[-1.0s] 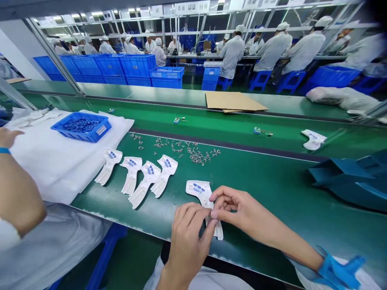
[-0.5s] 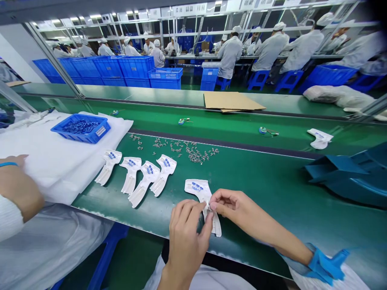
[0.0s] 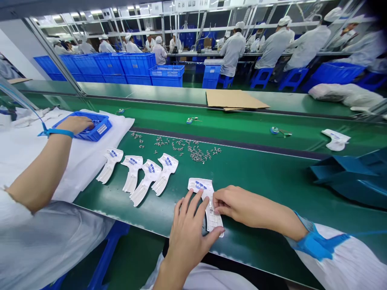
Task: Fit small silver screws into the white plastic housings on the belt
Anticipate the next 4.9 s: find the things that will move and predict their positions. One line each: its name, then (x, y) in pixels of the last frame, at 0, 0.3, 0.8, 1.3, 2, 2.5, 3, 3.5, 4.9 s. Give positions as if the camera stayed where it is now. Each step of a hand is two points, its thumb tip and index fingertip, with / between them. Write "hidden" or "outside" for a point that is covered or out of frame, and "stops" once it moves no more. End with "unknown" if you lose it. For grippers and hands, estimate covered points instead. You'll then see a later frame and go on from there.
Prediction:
white plastic housing with blue buttons: (207, 199) (206, 198) (208, 198) (227, 183) outside stops
white plastic housing with blue buttons: (166, 172) (166, 172) (166, 172) (166, 172) (174, 177) (178, 179) (211, 195) stops
small silver screw: hidden hidden hidden hidden hidden hidden (226, 166) (236, 163) (237, 159)
left hand: (217, 227)/(209, 200) (218, 228)/(209, 200) (215, 224)/(209, 198) (186, 202)/(186, 182) (170, 195)/(173, 186) (175, 199)/(178, 188) (209, 180)/(216, 174) (235, 165)/(237, 165) (232, 159)/(237, 159)
right hand: (216, 208)/(221, 214) (217, 207)/(222, 213) (213, 212)/(214, 204) (229, 190)/(225, 183) (217, 157)/(211, 153) (224, 159)/(218, 157) (228, 168)/(225, 163) (236, 163)/(236, 158) (241, 160)/(238, 158)

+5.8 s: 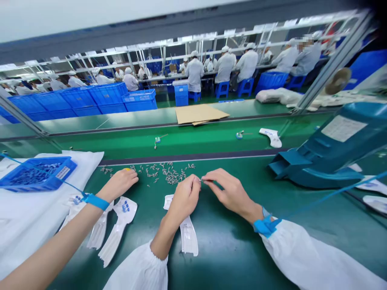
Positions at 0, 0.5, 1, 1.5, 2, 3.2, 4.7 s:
white plastic housing with blue buttons: (186, 229) (186, 229) (186, 229) (186, 229) (186, 229) (186, 229) (182, 219)
small silver screw: (201, 180) (204, 183) outside hidden hidden hidden hidden
small silver screw: hidden hidden hidden hidden (198, 171) (188, 233) hidden
right hand: (207, 183)/(201, 182) (218, 187)/(204, 186) outside (231, 163)/(223, 162) (203, 172)/(197, 171) (184, 234)/(185, 226) (186, 223)/(181, 220)

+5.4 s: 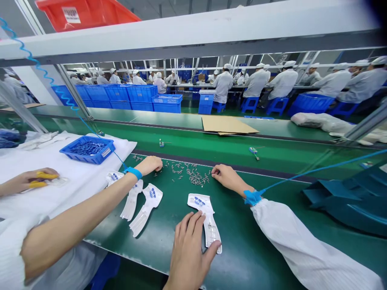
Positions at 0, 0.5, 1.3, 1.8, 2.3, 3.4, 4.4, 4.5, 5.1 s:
white plastic housing with blue buttons: (207, 216) (208, 217) (215, 228) stops
small silver screw: hidden (214, 177) (213, 190) (217, 194) (220, 197) (225, 186) (219, 237) stops
left hand: (214, 241)/(206, 216) (214, 241)/(207, 216) (204, 201)/(209, 196) (215, 196)/(217, 197) (218, 196)/(218, 202) (208, 195)/(212, 198) (207, 238)/(212, 232) (215, 251)/(215, 229) (226, 269)/(216, 227)
right hand: (214, 175)/(212, 175) (216, 177)/(214, 179) (214, 191)/(214, 191) (219, 196)/(219, 195) (223, 199)/(222, 200) (229, 190)/(224, 187) (223, 237)/(222, 243) (223, 239)/(223, 245) (219, 237)/(221, 244)

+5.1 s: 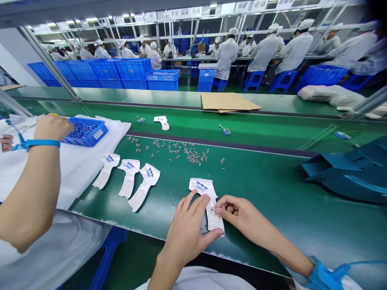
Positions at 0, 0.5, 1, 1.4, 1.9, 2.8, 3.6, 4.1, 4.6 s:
white plastic housing with blue buttons: (209, 200) (210, 200) (209, 198) (207, 197) (212, 194) (285, 103) stops
white plastic housing with blue buttons: (145, 185) (145, 185) (145, 185) (145, 185) (145, 185) (161, 187) (201, 193) (223, 188) (223, 188)
white plastic housing with blue buttons: (129, 176) (129, 176) (129, 176) (129, 176) (129, 176) (132, 187) (159, 193) stops
small silver screw: hidden hidden hidden hidden hidden hidden (225, 160) (220, 171) (216, 168)
left hand: (220, 234)/(212, 200) (221, 234)/(212, 200) (221, 233)/(213, 200) (222, 233)/(214, 200) (219, 233)/(212, 196) (166, 203)/(168, 191) (128, 178)/(141, 179) (220, 171)/(223, 172) (216, 167)/(218, 174)
right hand: (215, 209)/(216, 215) (216, 208)/(217, 213) (214, 209)/(216, 215) (216, 208)/(218, 214) (213, 208)/(214, 201) (231, 152)/(226, 150) (228, 159)/(226, 161) (220, 170)/(220, 175) (220, 170)/(215, 173)

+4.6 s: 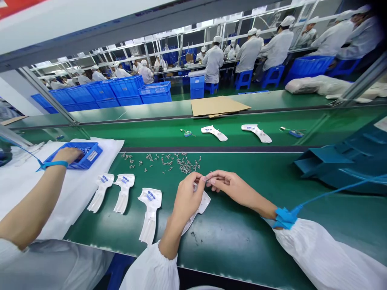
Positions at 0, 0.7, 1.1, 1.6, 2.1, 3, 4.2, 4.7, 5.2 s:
white plastic housing with blue buttons: (200, 206) (200, 206) (200, 206) (200, 206) (200, 206) (198, 199) (207, 213) (207, 213) (212, 218)
small silver screw: (206, 179) (208, 177) (206, 179) (210, 176) (213, 185) hidden (213, 226) (205, 219) (214, 229)
left hand: (205, 177)/(208, 184) (205, 177)/(208, 181) (203, 175)/(207, 187) (208, 180)/(210, 178) (213, 181)/(214, 185) (194, 213)/(196, 201) (209, 232)/(215, 231) (203, 228)/(209, 224) (217, 244)/(211, 219)
right hand: (209, 181)/(206, 183) (209, 177)/(208, 179) (211, 181)/(206, 181) (213, 177)/(210, 178) (214, 187)/(213, 193) (317, 146)/(301, 143) (210, 222)/(219, 232) (204, 219)/(208, 225) (216, 226)/(222, 235)

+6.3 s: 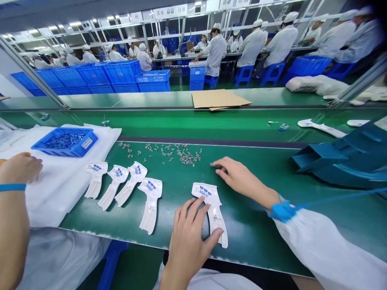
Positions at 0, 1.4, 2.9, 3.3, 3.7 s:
white plastic housing with blue buttons: (212, 207) (211, 204) (211, 205) (209, 204) (218, 155)
small silver screw: (212, 164) (217, 216) (218, 215) hidden hidden
left hand: (215, 229)/(211, 208) (211, 219)/(215, 216) (218, 234)/(211, 207) (215, 229)/(210, 204) (173, 209)/(171, 192)
right hand: (216, 172)/(212, 171) (217, 213)/(216, 217) (219, 213)/(222, 216) (215, 214)/(216, 206) (223, 157)/(220, 155)

